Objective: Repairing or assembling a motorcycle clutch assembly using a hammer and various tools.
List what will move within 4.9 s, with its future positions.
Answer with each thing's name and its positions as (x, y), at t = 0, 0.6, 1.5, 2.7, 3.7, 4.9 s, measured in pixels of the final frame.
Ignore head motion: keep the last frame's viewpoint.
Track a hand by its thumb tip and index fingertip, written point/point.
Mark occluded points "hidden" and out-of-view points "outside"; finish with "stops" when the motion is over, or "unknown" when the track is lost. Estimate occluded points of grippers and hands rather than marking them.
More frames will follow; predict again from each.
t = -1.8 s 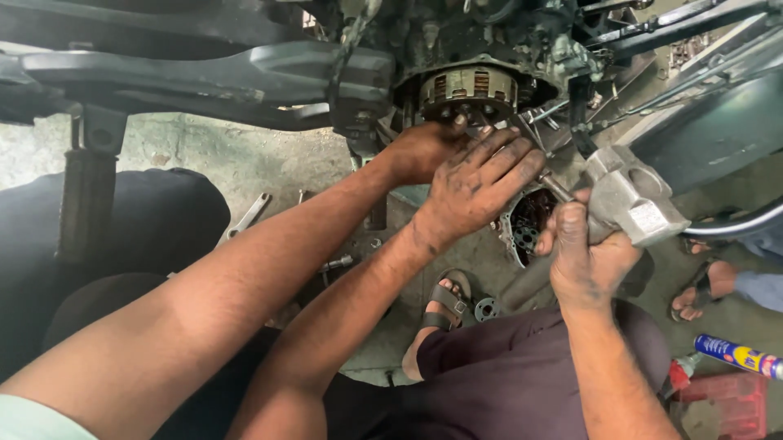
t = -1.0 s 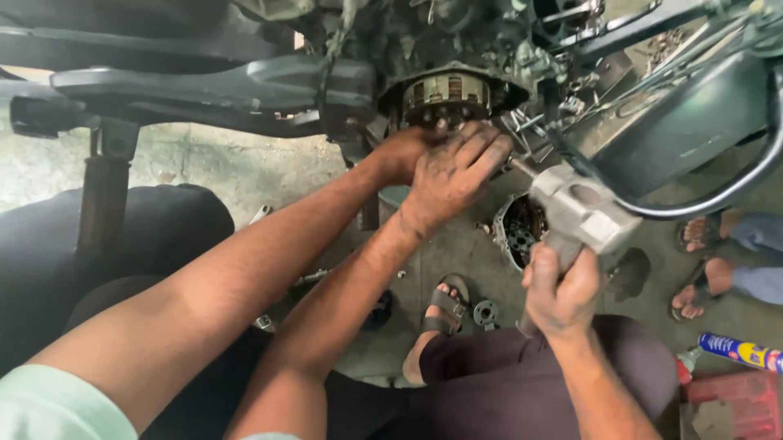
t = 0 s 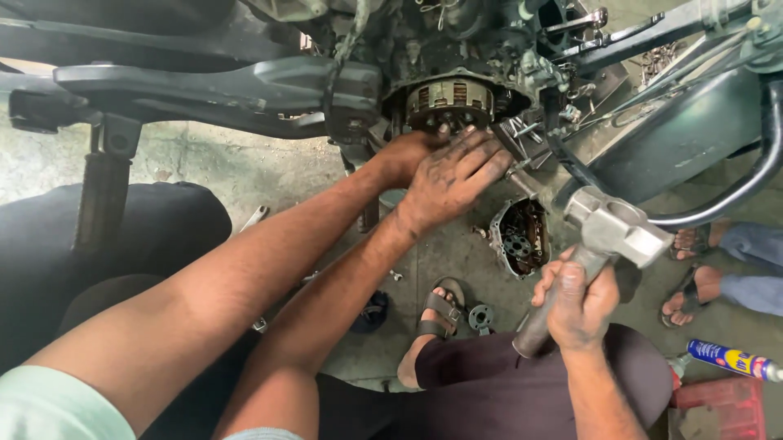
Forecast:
steel sledge hammer with metal handle: (586, 263) (558, 258) (633, 284) (556, 256) (555, 251) (620, 304)
right hand: (573, 267)/(568, 255) (533, 259)/(538, 253) (616, 294)/(621, 268) (546, 266)/(543, 256) (542, 258)/(536, 253) (605, 294)/(593, 282)

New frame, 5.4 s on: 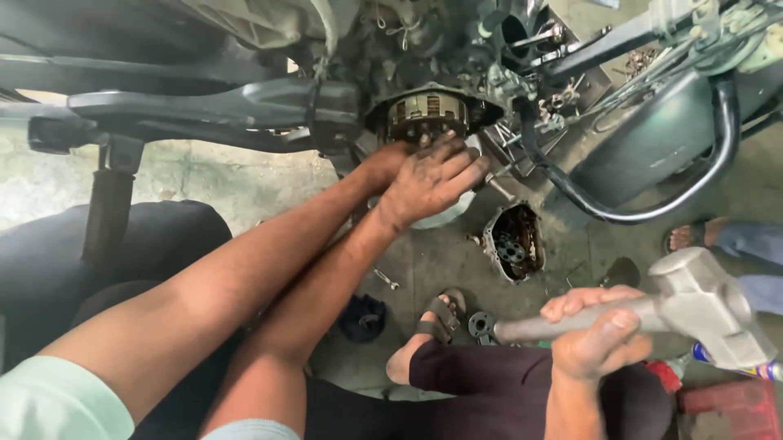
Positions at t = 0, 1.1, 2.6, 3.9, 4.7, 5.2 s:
steel sledge hammer with metal handle: (636, 315) (631, 309) (621, 305) (617, 301) (541, 281) (580, 341)
left hand: (465, 174)/(486, 161) (464, 178)/(487, 165) (454, 185)/(478, 167) (454, 178)/(476, 164) stops
right hand: (626, 319)/(608, 294) (620, 311)/(599, 295) (619, 317)/(595, 291) (599, 297)/(590, 281) (524, 279)/(519, 271) (515, 289)/(520, 272)

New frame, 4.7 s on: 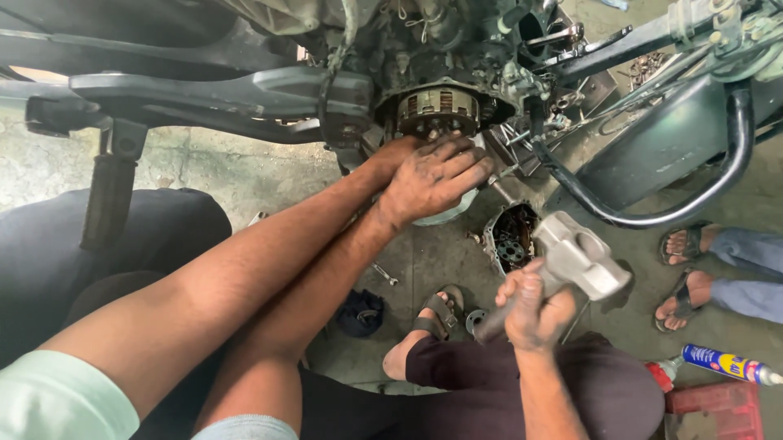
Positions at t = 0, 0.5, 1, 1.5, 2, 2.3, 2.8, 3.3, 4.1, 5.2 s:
steel sledge hammer with metal handle: (549, 280) (588, 341) (612, 304) (566, 283) (554, 282) (627, 295) (595, 272) (542, 277) (565, 267) (581, 266)
long steel chisel punch: (481, 169) (476, 169) (490, 187) (484, 178) (483, 174) (499, 197) (489, 213) (492, 215) (531, 270) (551, 271)
left hand: (463, 177)/(488, 164) (458, 176)/(485, 159) (481, 201)/(500, 184) (471, 187)/(494, 172) (459, 169)/(481, 159) (429, 132)/(444, 138) (431, 132)/(455, 130) (435, 123)/(456, 122) (437, 115)/(453, 113) (530, 237)/(521, 216)
right hand: (532, 277)/(527, 269) (525, 287)/(529, 270) (604, 299)/(592, 285) (549, 279)/(544, 276) (533, 283)/(528, 277) (610, 299)/(599, 277) (555, 277)/(564, 261) (509, 263)/(533, 248) (524, 273)/(532, 263) (566, 252)/(571, 260)

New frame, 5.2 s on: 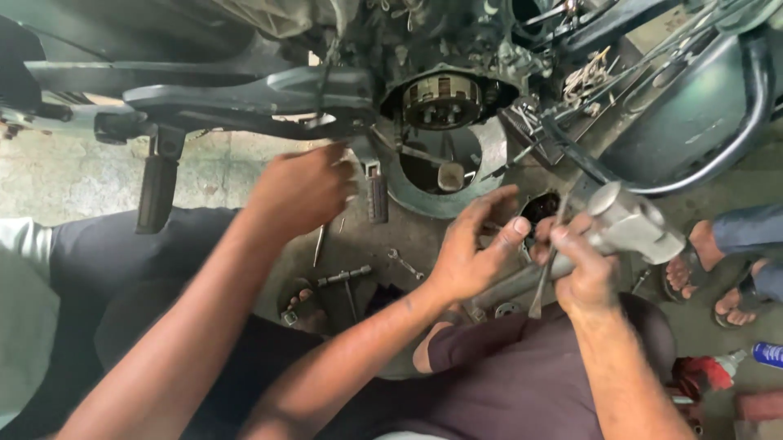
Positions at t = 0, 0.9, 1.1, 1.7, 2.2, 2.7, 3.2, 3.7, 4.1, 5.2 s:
steel sledge hammer with metal handle: (580, 248) (576, 270) (566, 277) (567, 253) (546, 264) (538, 268) (542, 254) (598, 260) (637, 268) (566, 252)
long steel chisel punch: (549, 254) (517, 194) (516, 188) (494, 191) (485, 170) (478, 155) (476, 147) (479, 150) (476, 144) (482, 156)
left hand: (520, 220)/(515, 200) (499, 205)/(536, 173) (510, 187)/(520, 153) (474, 203)/(501, 174) (484, 178)/(493, 155) (479, 161)/(481, 147) (475, 161)/(483, 139) (470, 161)/(481, 135) (466, 151)/(477, 128) (474, 161)/(481, 139)
right hand: (564, 235)/(570, 243) (556, 248)/(566, 230) (552, 250)/(561, 243) (551, 233)/(551, 236) (533, 243)/(531, 250) (526, 247)/(522, 254) (542, 237)/(538, 239) (571, 268)/(581, 236) (587, 265)/(597, 229) (522, 247)/(538, 235)

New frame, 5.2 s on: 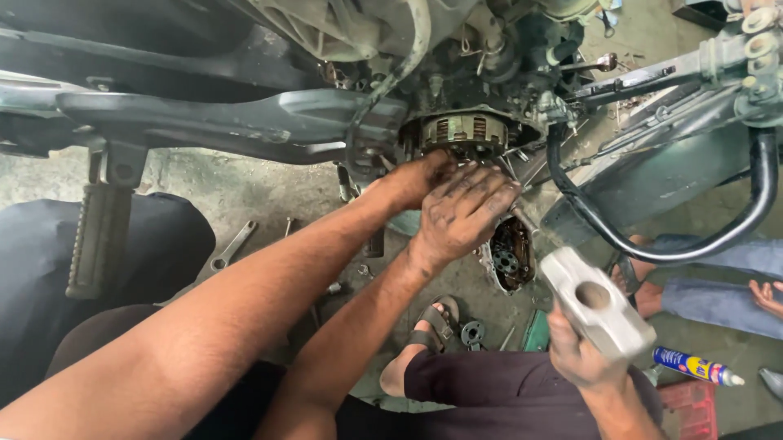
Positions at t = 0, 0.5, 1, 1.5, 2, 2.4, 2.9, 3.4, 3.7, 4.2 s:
steel sledge hammer with metal handle: (590, 315) (707, 378) (618, 306) (609, 305) (711, 392) (632, 298) (605, 315) (609, 314) (611, 314) (602, 307)
long steel chisel punch: (508, 202) (499, 188) (508, 195) (503, 192) (500, 182) (522, 204) (514, 195) (506, 194) stops
left hand: (495, 203)/(513, 187) (487, 202)/(510, 175) (499, 201)/(521, 184) (491, 196)/(513, 177) (485, 198)/(509, 170) (509, 221)/(533, 199) (491, 205)/(519, 185) (491, 201)/(517, 183) (497, 204)/(517, 187) (497, 198)/(516, 184)
right hand: (547, 307)/(556, 290) (553, 254)/(573, 247) (598, 302)/(591, 303) (566, 304)/(573, 275) (578, 324)/(580, 306) (615, 287)/(609, 285) (579, 317)/(579, 297) (576, 324)/(584, 285) (580, 327)/(584, 281) (569, 318)/(575, 286)

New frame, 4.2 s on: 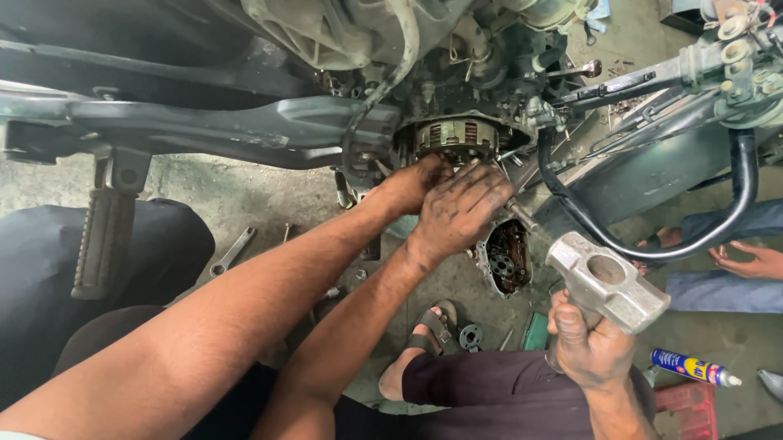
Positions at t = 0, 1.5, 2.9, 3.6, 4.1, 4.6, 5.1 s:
steel sledge hammer with metal handle: (595, 302) (566, 308) (412, 298) (460, 342) stops
left hand: (491, 201)/(510, 187) (486, 217)/(511, 193) (391, 350)/(389, 342) (399, 362)/(396, 354) (356, 330)/(351, 325) unknown
right hand: (564, 313)/(569, 284) (563, 307)/(552, 299) (404, 304)/(398, 285) (468, 176)/(485, 149) (495, 217)/(464, 184) (688, 281)/(642, 196) (489, 308)/(478, 268)

